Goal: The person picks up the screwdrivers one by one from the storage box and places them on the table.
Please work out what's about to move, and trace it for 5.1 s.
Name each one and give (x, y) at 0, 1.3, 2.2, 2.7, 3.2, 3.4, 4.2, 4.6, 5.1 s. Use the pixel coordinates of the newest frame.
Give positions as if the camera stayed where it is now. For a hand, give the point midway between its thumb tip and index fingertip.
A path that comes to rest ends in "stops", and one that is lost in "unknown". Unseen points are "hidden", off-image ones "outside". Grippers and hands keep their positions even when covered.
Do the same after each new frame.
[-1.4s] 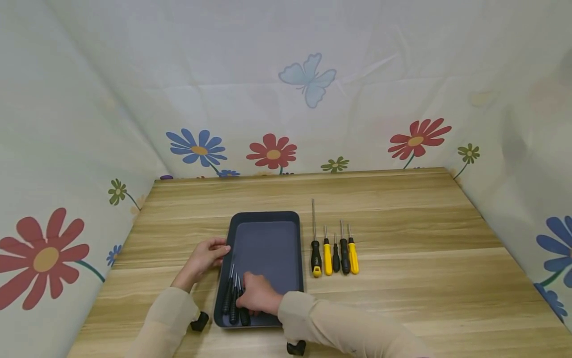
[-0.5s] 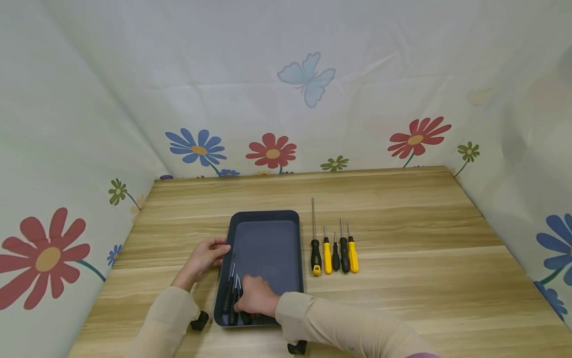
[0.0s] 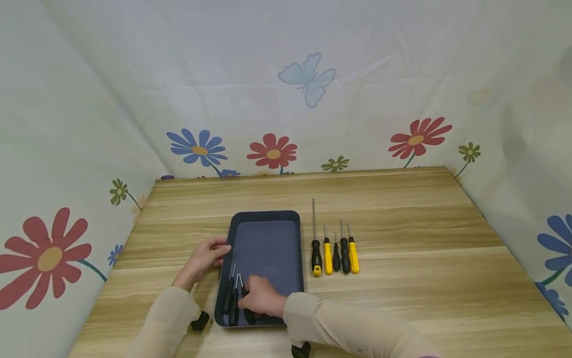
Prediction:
small black screwdriver: (247, 303) (270, 272) (309, 243) (329, 239) (344, 236) (350, 239) (363, 247) (363, 252) (361, 252)
right hand: (238, 296) (264, 266) (303, 239) (322, 235) (337, 234) (342, 235) (354, 243) (354, 247) (352, 247)

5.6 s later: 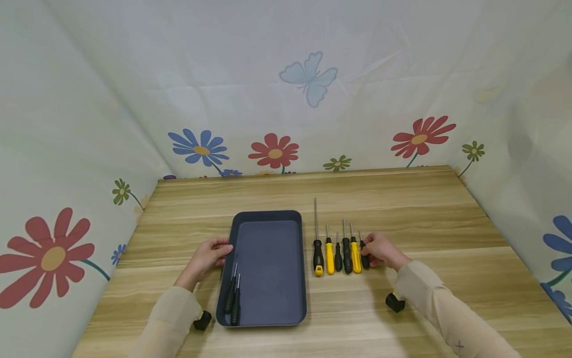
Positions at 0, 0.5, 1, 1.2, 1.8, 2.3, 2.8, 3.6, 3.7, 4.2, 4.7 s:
right hand: (354, 248) (355, 245) (359, 232) (355, 228) (323, 237) (303, 245) (286, 254) (259, 274) (256, 277) (241, 286) (232, 291)

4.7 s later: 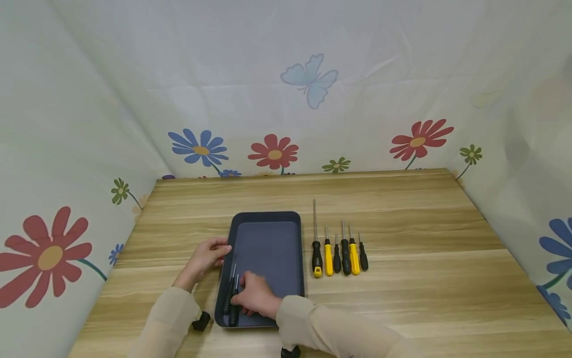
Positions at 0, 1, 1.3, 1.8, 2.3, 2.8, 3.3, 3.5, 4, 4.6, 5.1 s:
small black screwdriver: (235, 303) (235, 304) (236, 304) (236, 304) (241, 299) (251, 283) (264, 268) (272, 261) (294, 245) (325, 237) (340, 236)
right hand: (231, 291) (230, 294) (229, 296) (229, 301) (234, 295) (246, 280) (259, 265) (267, 259) (288, 242) (319, 234) (333, 234)

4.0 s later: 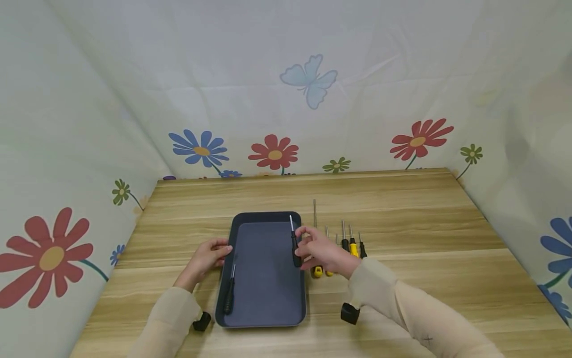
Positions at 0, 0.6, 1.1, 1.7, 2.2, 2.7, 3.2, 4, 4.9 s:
small black screwdriver: (295, 245) (326, 236) (341, 236) (357, 235) (367, 241) (372, 247) (373, 252) stops
right hand: (289, 243) (319, 234) (334, 234) (349, 233) (359, 237) (363, 245) (364, 250) (362, 250) (357, 234)

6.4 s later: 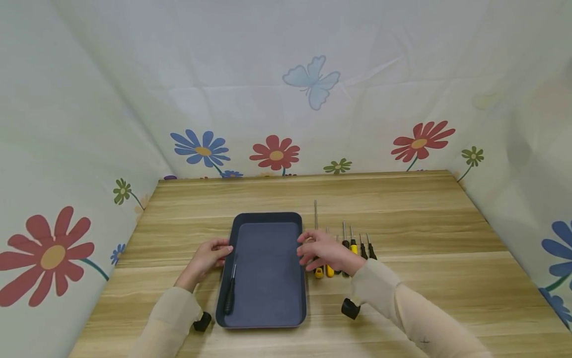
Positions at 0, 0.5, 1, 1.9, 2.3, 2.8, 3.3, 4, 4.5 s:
right hand: (292, 244) (273, 257) (252, 266) (232, 278) (228, 281) (225, 286) (223, 294) (223, 296) (231, 286)

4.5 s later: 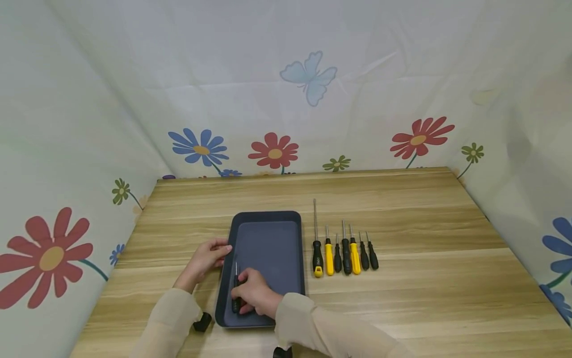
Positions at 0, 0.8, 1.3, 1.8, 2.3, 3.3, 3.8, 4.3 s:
small black screwdriver: (236, 290) (264, 260) (291, 246) (320, 237) (344, 233) (380, 243) (382, 249) (381, 251)
right hand: (230, 286) (258, 255) (285, 241) (313, 235) (337, 230) (371, 239) (373, 246) (373, 248)

